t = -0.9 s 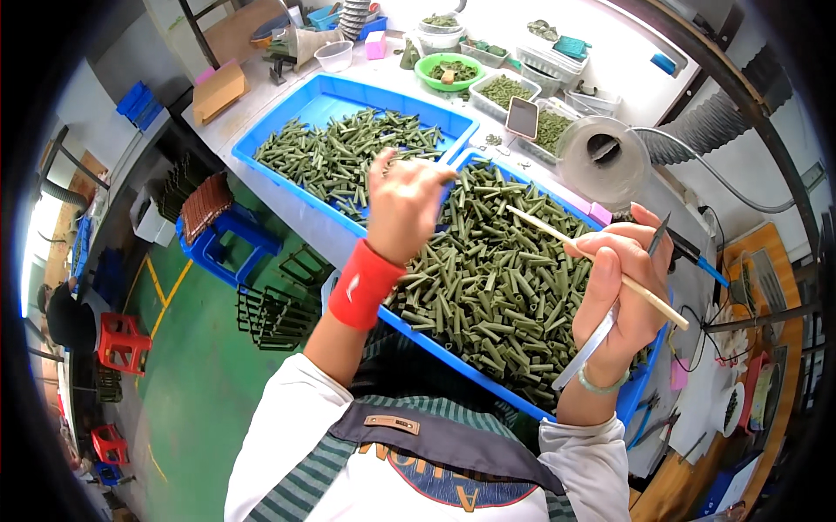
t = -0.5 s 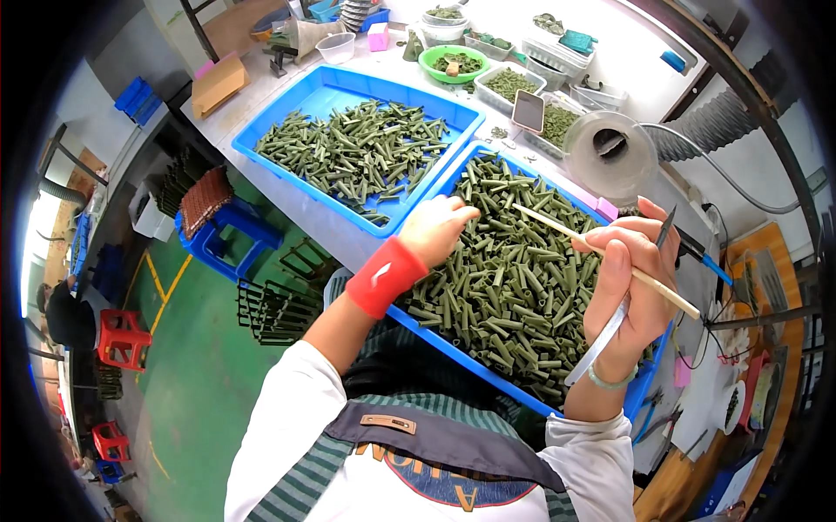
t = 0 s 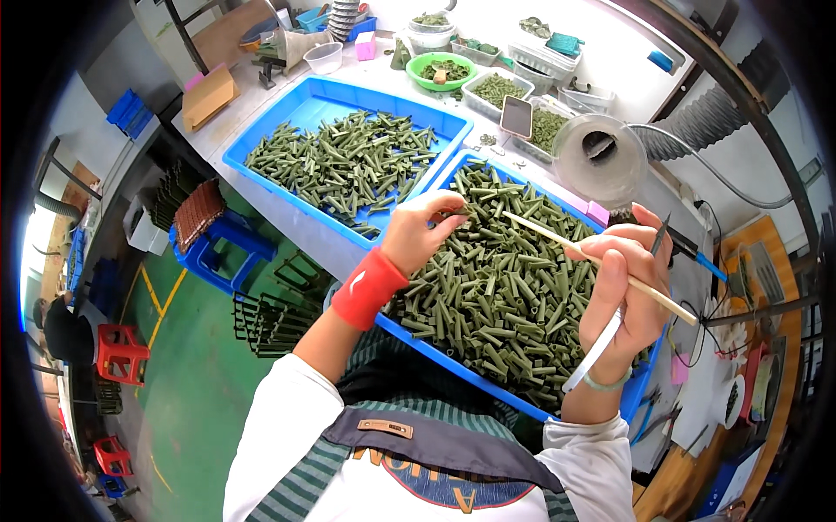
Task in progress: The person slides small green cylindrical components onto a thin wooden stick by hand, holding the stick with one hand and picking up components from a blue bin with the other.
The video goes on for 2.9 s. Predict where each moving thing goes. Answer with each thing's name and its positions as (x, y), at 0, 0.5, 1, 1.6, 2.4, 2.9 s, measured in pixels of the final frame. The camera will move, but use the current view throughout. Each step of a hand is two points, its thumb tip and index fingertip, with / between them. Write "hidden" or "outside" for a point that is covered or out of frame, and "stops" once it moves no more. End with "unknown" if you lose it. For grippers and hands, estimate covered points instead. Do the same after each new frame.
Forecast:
thin wooden stick: (601, 264) (582, 275) (557, 287) (560, 289) (561, 281) (557, 274)
flat metal blade tool: (619, 313) (613, 330) (590, 331) (586, 335) (581, 328) (578, 321)
right hand: (598, 241)/(589, 251) (596, 280)/(582, 264) (550, 289)/(552, 270) (545, 278)/(545, 270) (550, 266)/(547, 266) (545, 260)/(542, 259)

